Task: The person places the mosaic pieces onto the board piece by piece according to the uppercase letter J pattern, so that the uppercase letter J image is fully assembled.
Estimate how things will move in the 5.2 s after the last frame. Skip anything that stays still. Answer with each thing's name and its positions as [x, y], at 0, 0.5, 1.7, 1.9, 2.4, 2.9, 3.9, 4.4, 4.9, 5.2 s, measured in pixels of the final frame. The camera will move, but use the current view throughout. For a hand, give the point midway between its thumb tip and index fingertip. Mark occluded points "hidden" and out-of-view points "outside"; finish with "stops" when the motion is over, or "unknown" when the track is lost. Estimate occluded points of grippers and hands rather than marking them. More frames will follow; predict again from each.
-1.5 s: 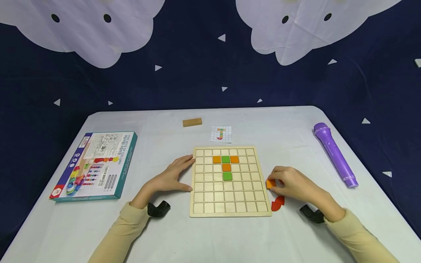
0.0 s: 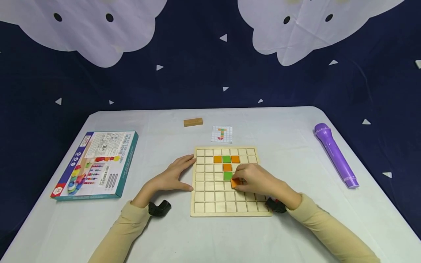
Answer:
red quarter-circle tile: [276, 206] [276, 206] [276, 206] [276, 206] [276, 206] [276, 206] [277, 204] [270, 198] [250, 194] [241, 193]
right hand: [234, 185] [232, 187] [230, 186] [237, 184] [256, 187] [270, 194] [276, 207] [270, 200] [249, 196] [241, 195]

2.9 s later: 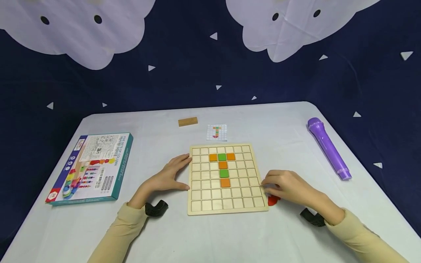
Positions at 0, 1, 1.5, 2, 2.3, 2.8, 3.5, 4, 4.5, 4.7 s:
red quarter-circle tile: [272, 202] [272, 199] [265, 193] [245, 190] [237, 190] [230, 191] [225, 193] stops
right hand: [265, 190] [271, 202] [265, 196] [244, 192] [236, 192] [229, 193] [225, 195] [224, 193] [246, 184] [253, 185]

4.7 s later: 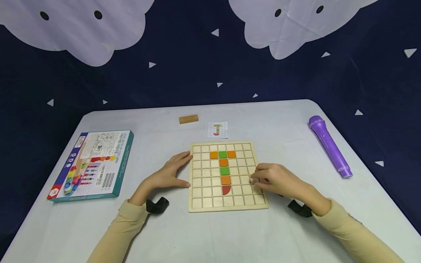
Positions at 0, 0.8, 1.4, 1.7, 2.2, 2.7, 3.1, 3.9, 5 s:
red quarter-circle tile: hidden [279, 191] [274, 190] [270, 189] [269, 186] [266, 182] [254, 181] [225, 188] [216, 189]
right hand: [254, 183] [278, 192] [274, 191] [271, 191] [271, 189] [267, 185] [255, 184] [226, 189] [218, 192]

